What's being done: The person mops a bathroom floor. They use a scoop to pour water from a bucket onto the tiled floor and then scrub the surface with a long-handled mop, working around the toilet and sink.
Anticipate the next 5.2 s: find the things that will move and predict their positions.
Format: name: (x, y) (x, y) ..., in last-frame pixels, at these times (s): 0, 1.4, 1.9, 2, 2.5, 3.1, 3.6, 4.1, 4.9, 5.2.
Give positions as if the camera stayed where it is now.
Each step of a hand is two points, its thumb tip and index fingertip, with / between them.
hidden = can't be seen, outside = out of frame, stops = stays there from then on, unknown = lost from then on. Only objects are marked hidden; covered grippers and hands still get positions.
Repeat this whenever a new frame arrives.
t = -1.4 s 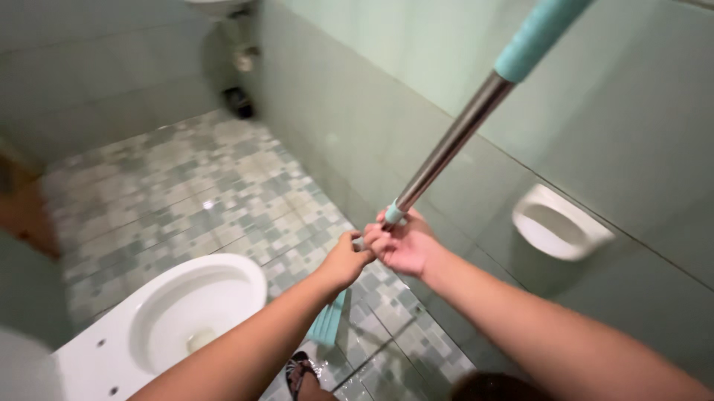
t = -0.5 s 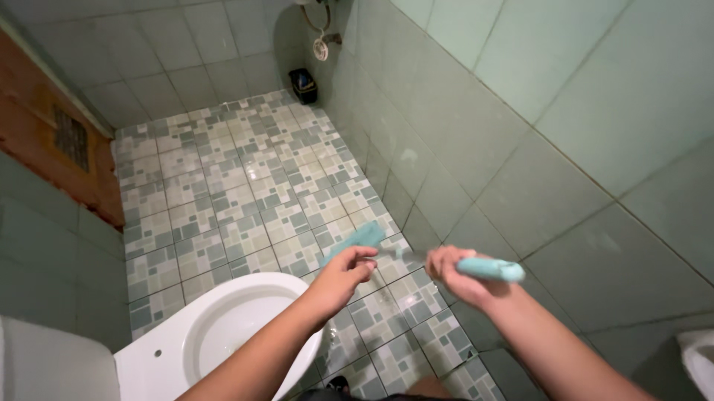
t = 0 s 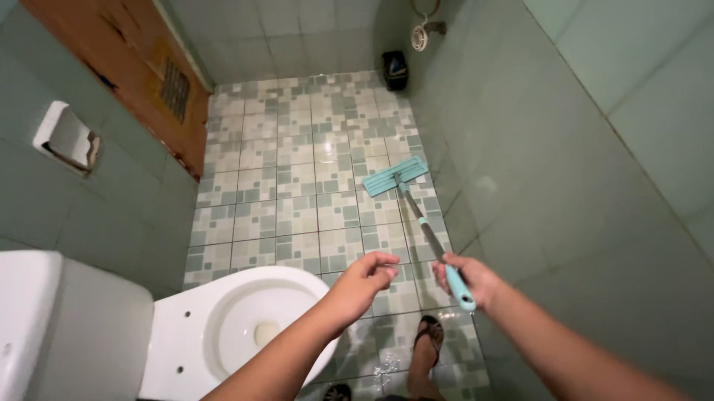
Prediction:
teal flat mop with metal handle: (423, 222) (410, 68) (365, 54) (355, 53) (351, 39) (348, 3) outside (299, 22) (307, 37) (295, 32)
left hand: (392, 276)/(398, 266) (375, 77)/(380, 73) (320, 29)/(327, 29) (314, 27)/(321, 27) (294, 18)/(299, 17) outside outside outside outside outside
right hand: (445, 254)/(435, 264) (423, 63)/(425, 66) (389, 64)/(386, 66) (383, 59)/(378, 62) (371, 50)/(371, 49) (363, 4)/(364, 3) (337, 3)/(336, 3) (312, 37)/(311, 37) (316, 57)/(318, 67) (292, 53)/(307, 59)

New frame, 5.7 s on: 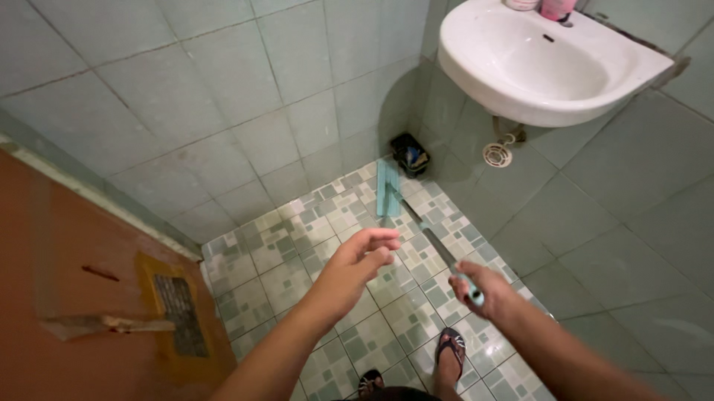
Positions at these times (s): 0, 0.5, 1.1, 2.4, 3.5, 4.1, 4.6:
teal flat mop with metal handle: (425, 226) (444, 264) (411, 206) (451, 229) (435, 261) (433, 259) (499, 213)
left hand: (384, 251)/(397, 238) (388, 259)/(402, 246) (379, 272)/(388, 255) (406, 274)/(411, 258) (479, 291)/(471, 268) (474, 308)/(464, 285) (534, 264)/(527, 245)
right hand: (459, 265)/(457, 268) (486, 324)/(485, 314) (436, 227)/(434, 235) (480, 244)/(479, 252) (477, 306)/(458, 279) (498, 289)/(481, 275) (540, 253)/(533, 233)

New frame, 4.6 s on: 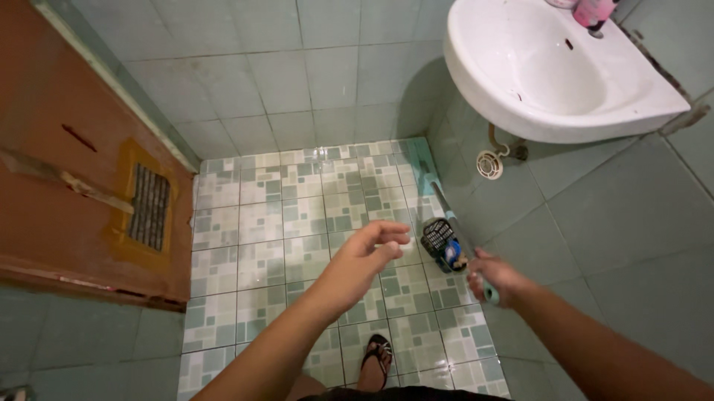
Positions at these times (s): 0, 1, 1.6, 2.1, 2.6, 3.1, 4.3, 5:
teal flat mop with metal handle: (451, 216) (331, 238) (245, 242) (215, 255) (217, 250) (270, 241) (471, 246) (463, 211)
left hand: (395, 246)/(405, 230) (284, 287)/(293, 263) (172, 315)/(189, 286) (100, 350)/(119, 317) (109, 354)/(127, 322) (210, 344)/(220, 311) (444, 336)/(445, 306) (453, 323)/(456, 295)
right hand: (470, 267)/(479, 249) (345, 299)/(346, 274) (271, 292)/(269, 271) (266, 296)/(260, 271) (290, 250)/(269, 264) (315, 266)/(313, 255) (510, 272)/(505, 282) (488, 226)/(491, 234)

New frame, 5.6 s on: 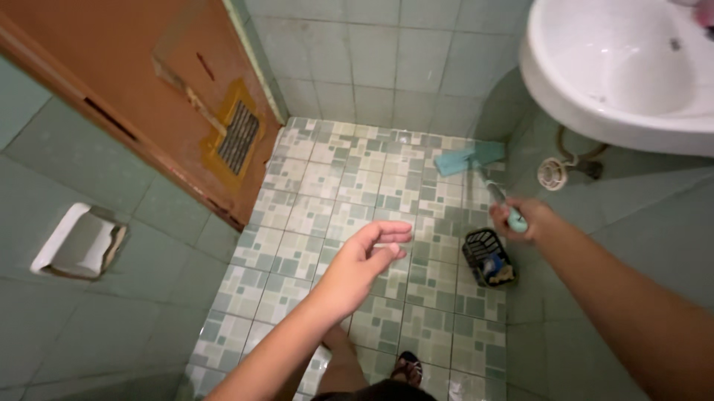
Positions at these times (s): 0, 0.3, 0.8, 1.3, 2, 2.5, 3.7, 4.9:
teal flat mop with metal handle: (490, 185) (468, 215) (439, 171) (345, 163) (300, 150) (322, 187) (362, 382) (400, 323)
left hand: (394, 246)/(406, 227) (362, 241)/(375, 225) (321, 161)/(334, 147) (264, 129)/(277, 119) (206, 172)/(214, 157) (269, 259)/(271, 239) outside outside
right hand: (507, 199)/(502, 204) (487, 247)/(481, 262) (433, 199)/(434, 199) (333, 208)/(342, 200) (324, 182)/(324, 175) (352, 216)/(340, 198) outside (426, 346)/(427, 350)

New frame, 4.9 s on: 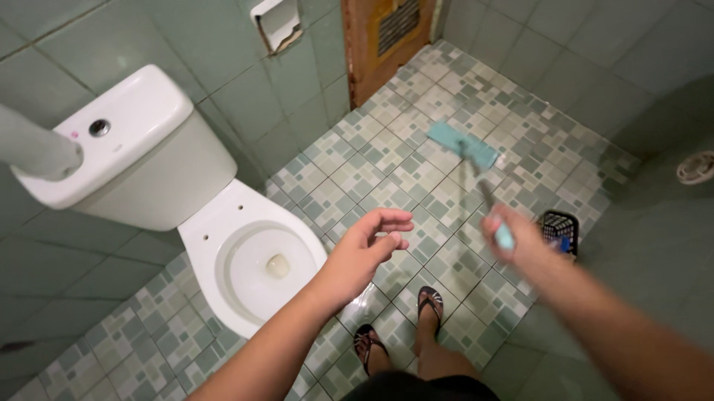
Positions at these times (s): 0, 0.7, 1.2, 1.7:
teal flat mop with metal handle: (481, 178) (616, 184) (628, 170) (632, 177)
left hand: (393, 240)/(406, 221) (496, 211)/(508, 198) (580, 186)/(590, 177) (609, 173)/(620, 163)
right hand: (492, 205)/(490, 210) (623, 209)/(625, 212) (624, 191)/(618, 199) (634, 197)/(628, 201)

